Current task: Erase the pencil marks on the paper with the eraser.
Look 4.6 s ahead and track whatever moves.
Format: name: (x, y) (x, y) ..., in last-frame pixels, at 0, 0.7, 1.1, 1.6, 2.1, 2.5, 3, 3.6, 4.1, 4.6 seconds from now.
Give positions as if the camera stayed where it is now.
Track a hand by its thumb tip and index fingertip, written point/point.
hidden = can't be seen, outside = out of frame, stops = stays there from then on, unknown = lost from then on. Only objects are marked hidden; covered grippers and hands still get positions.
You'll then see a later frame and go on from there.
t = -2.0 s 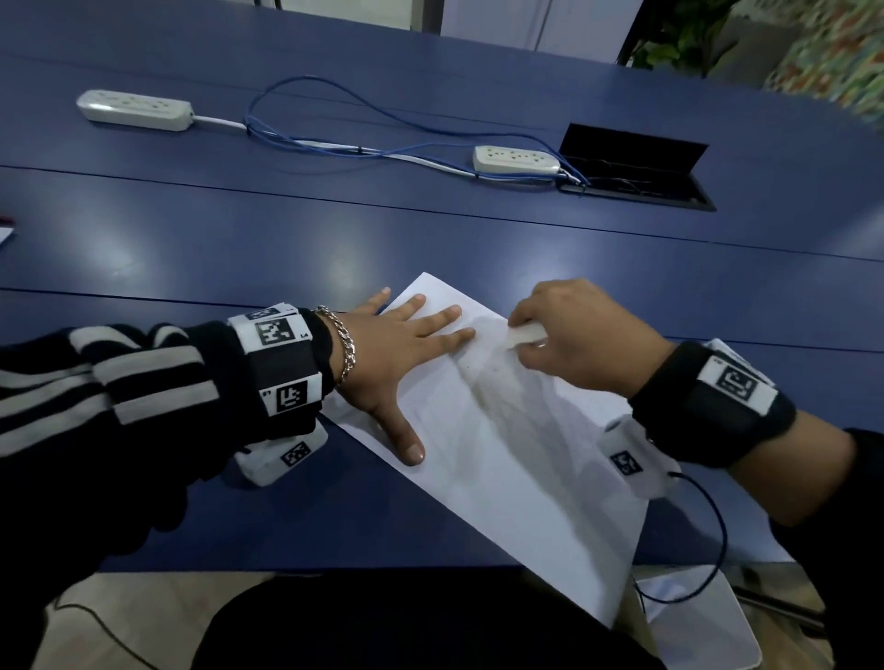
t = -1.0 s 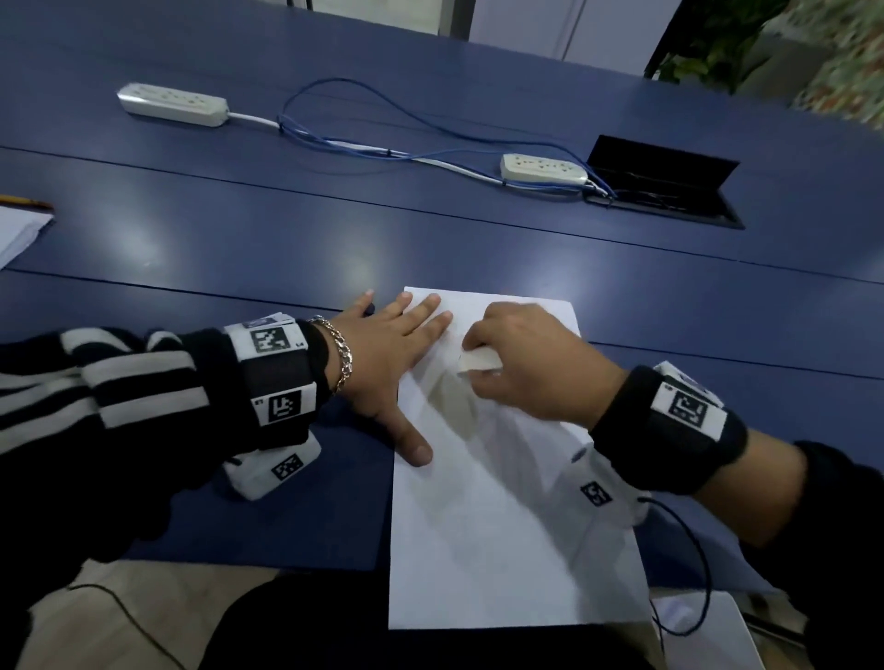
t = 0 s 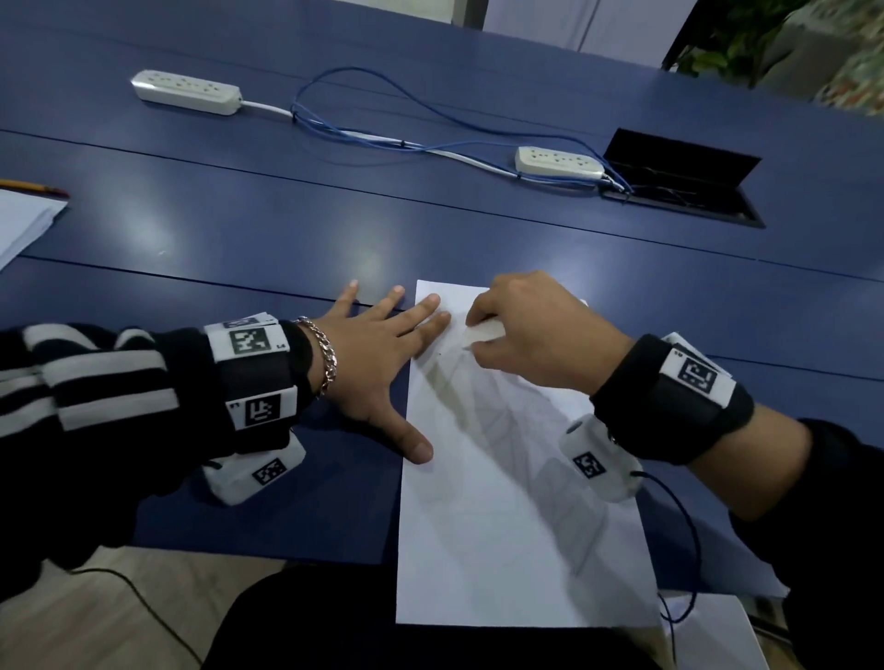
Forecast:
white sheet of paper: (511, 439) (513, 437) (513, 439) (515, 440) (515, 437) (505, 414) (517, 434) (512, 432) (502, 432) (495, 466)
white eraser: (485, 333) (466, 374) (483, 341) (441, 415) (470, 356) (570, 436) (569, 439) (492, 427) (563, 399) (518, 393)
left hand: (430, 455)/(442, 311) (430, 456)/(442, 309) (431, 456)/(442, 309) (428, 456)/(444, 311) (433, 456)/(444, 308) (443, 439)/(447, 325) (438, 486)/(454, 358) (436, 478)/(483, 341) (441, 479)/(483, 343) (426, 488)/(486, 340)
right hand: (475, 345)/(471, 324) (455, 390)/(455, 373) (475, 358)/(473, 340) (441, 435)/(439, 430) (460, 379)/(451, 357) (551, 450)/(541, 418) (553, 454)/(535, 427) (486, 442)/(487, 427) (546, 411)/(541, 387) (506, 409)/(496, 381)

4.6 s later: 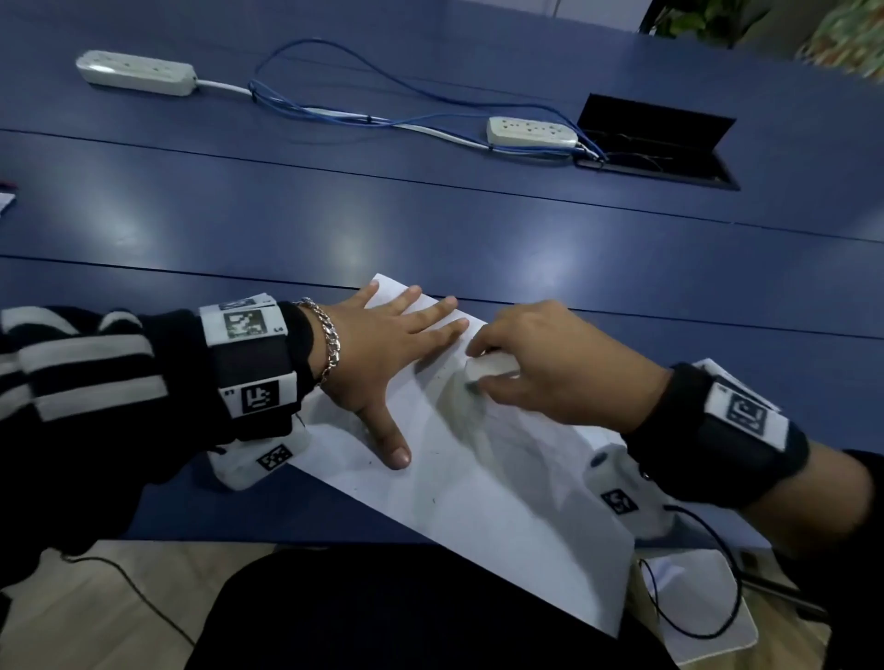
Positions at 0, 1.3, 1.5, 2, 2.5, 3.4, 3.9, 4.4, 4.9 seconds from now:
white sheet of paper: (472, 439) (478, 437) (477, 437) (477, 437) (461, 393) (467, 394) (467, 394) (466, 414) (471, 426)
white eraser: (492, 366) (474, 422) (491, 385) (486, 400) (528, 371) (472, 412) (476, 437) (545, 414) (463, 426)
left hand: (403, 465)/(460, 315) (404, 465)/(458, 314) (404, 465)/(460, 315) (404, 464)/(460, 315) (408, 451)/(457, 317) (397, 474)/(451, 323) (396, 476)/(453, 324) (420, 458)/(462, 318) (417, 478)/(465, 319)
right hand: (480, 382)/(470, 355) (473, 443)/(474, 433) (488, 396)/(496, 390) (480, 420)/(476, 404) (515, 386)/(508, 363) (463, 438)/(455, 423) (470, 456)/(455, 435) (526, 428)/(518, 403) (459, 441)/(462, 428)

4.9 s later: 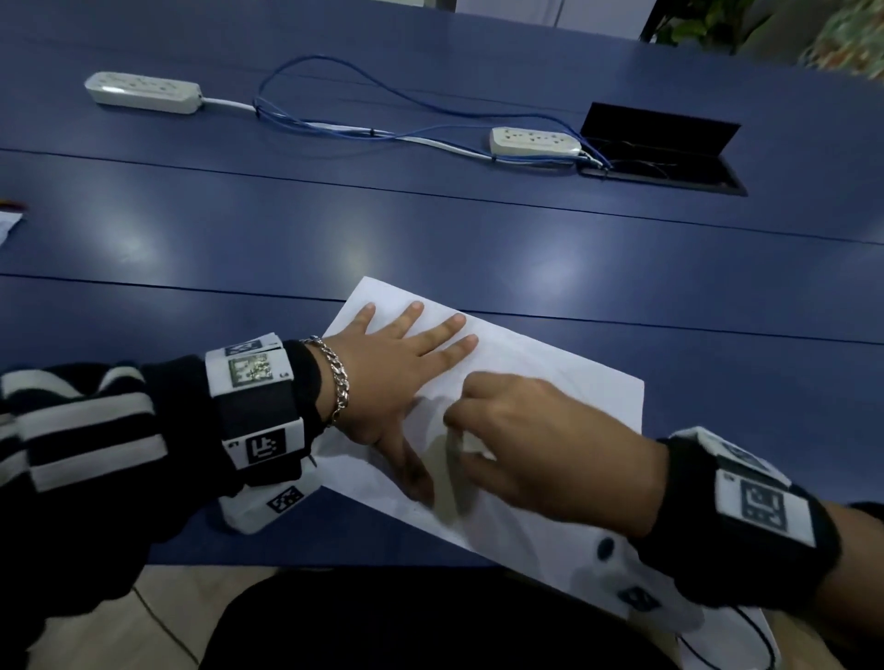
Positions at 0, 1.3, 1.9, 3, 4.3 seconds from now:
white sheet of paper: (478, 442) (477, 437) (474, 428) (466, 428) (482, 419)
white eraser: (470, 443) (481, 436) (554, 421) (476, 447) (495, 400)
left hand: (422, 498)/(470, 331) (423, 501)/(468, 333) (406, 477)/(477, 323) (439, 498)/(442, 336) (436, 482)/(463, 329)
right hand: (465, 459)/(468, 446) (475, 458)/(478, 443) (537, 439)/(523, 402) (479, 464)/(484, 459) (491, 419)/(487, 402)

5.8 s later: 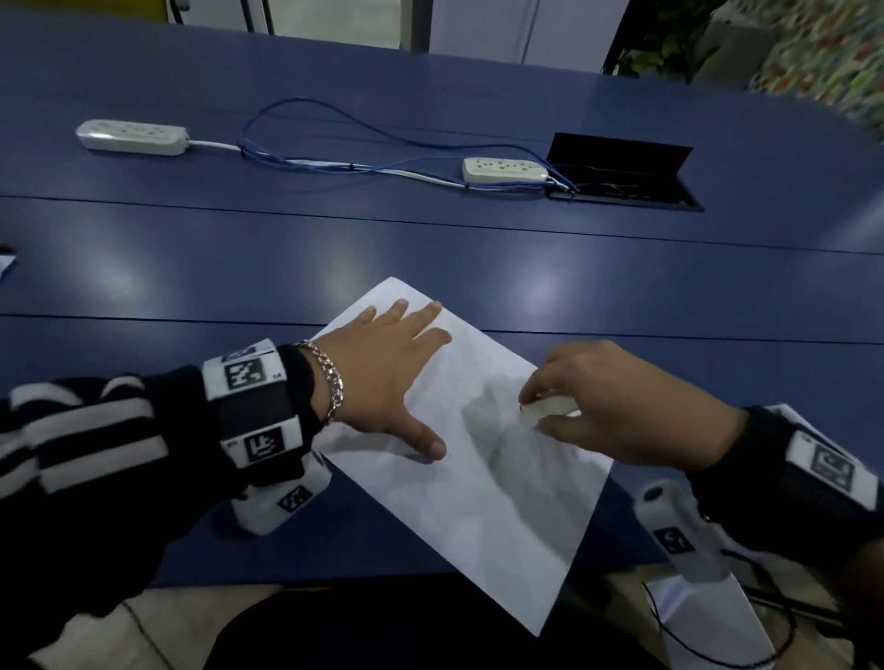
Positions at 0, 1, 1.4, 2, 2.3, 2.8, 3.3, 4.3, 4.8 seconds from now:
white sheet of paper: (456, 435) (458, 434) (457, 434) (453, 464) (455, 469) (455, 469) (443, 465) (402, 431) (396, 428)
white eraser: (548, 407) (485, 371) (482, 392) (539, 399) (483, 372) (462, 354) (517, 368) (533, 366) (480, 419)
left hand: (447, 455)/(445, 339) (445, 467)/(455, 327) (444, 466)/(454, 326) (442, 469)/(426, 356) (440, 489)/(437, 345) (431, 498)/(431, 345) (419, 485)/(423, 333) (453, 480)/(452, 343) (445, 495)/(453, 341)
right hand: (536, 421)/(520, 401) (482, 381)/(489, 375) (477, 401)/(489, 395) (527, 414)/(517, 390) (476, 386)/(466, 365) (465, 372)/(453, 358) (517, 385)/(497, 367) (521, 388)/(509, 358) (471, 443)/(464, 423)

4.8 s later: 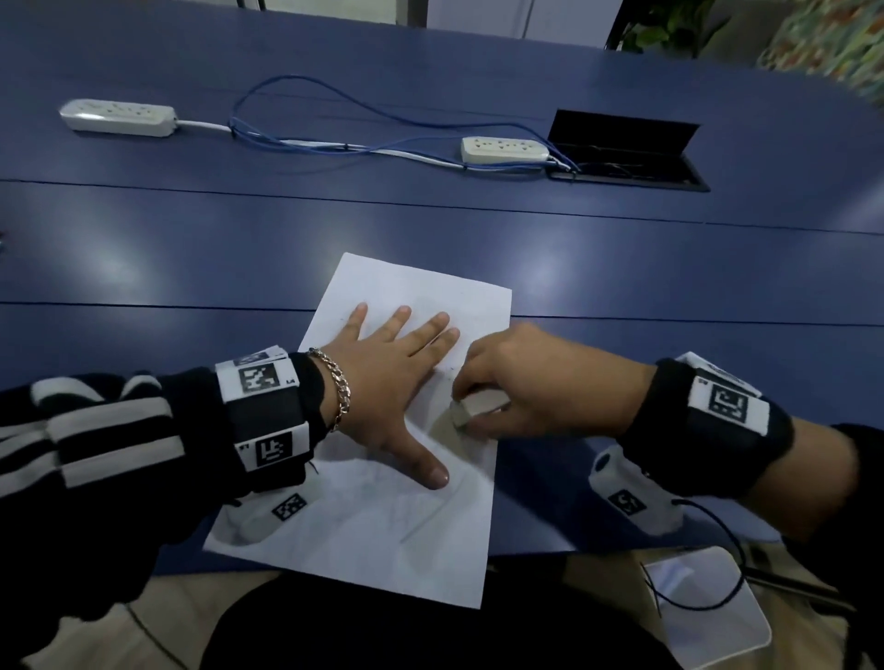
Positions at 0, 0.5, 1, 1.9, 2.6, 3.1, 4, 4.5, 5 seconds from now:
white sheet of paper: (394, 414) (396, 416) (395, 417) (398, 396) (393, 390) (395, 387) (391, 379) stops
white eraser: (479, 405) (482, 364) (488, 375) (486, 358) (493, 381) (486, 375) (489, 335) (486, 385) (487, 361)
left hand: (444, 482)/(452, 326) (446, 485)/(450, 326) (447, 485)/(451, 325) (419, 502)/(457, 336) (437, 491)/(463, 332) (432, 490)/(456, 322) (443, 467)/(457, 319) (444, 471)/(458, 317) (447, 476)/(457, 316)
right hand: (470, 429)/(463, 409) (482, 381)/(473, 360) (484, 394)/(480, 378) (483, 373)/(470, 357) (484, 399)/(478, 386) (485, 387)/(476, 377) (477, 350)/(467, 333) (486, 399)/(474, 396) (487, 375)/(484, 368)

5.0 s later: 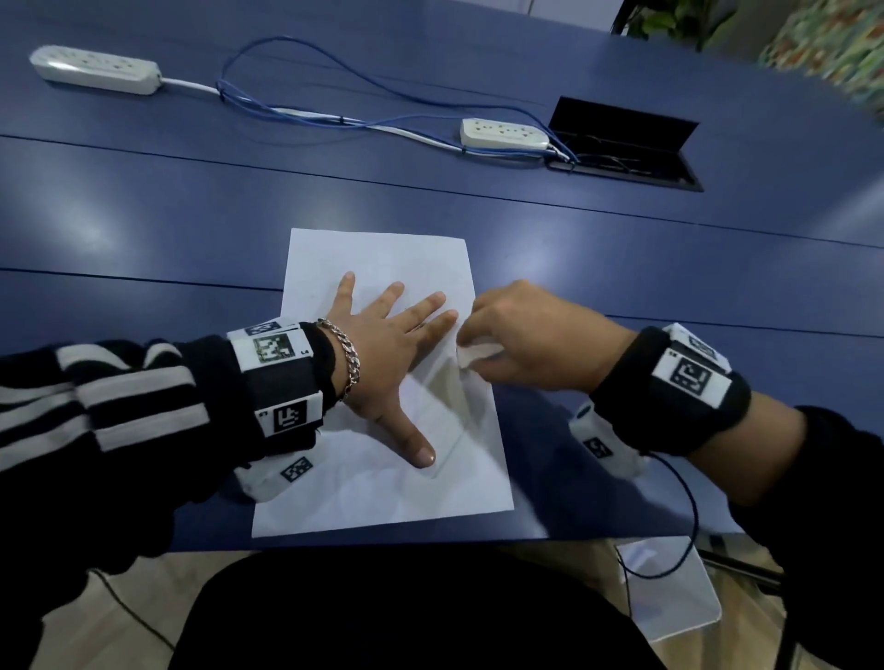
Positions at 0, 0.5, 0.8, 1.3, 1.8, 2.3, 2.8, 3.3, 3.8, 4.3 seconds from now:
white eraser: (478, 354) (460, 417) (468, 401) (462, 415) (479, 343) (478, 398) (484, 370) (555, 323) (494, 388) (480, 387)
left hand: (433, 465)/(449, 306) (432, 461)/(448, 307) (433, 467)/(450, 309) (434, 468)/(447, 310) (422, 467)/(460, 309) (424, 467)/(454, 307) (426, 464)/(452, 307) (355, 412)/(377, 272) (393, 489)/(452, 344) (391, 498)/(462, 344)
right hand: (477, 368)/(474, 360) (455, 429)/(465, 424) (459, 420)/(471, 412) (460, 422)/(469, 420) (480, 358)/(461, 346) (473, 414)/(468, 410) (472, 389)/(466, 382) (537, 335)/(531, 309) (475, 401)/(466, 373) (473, 409)/(459, 393)

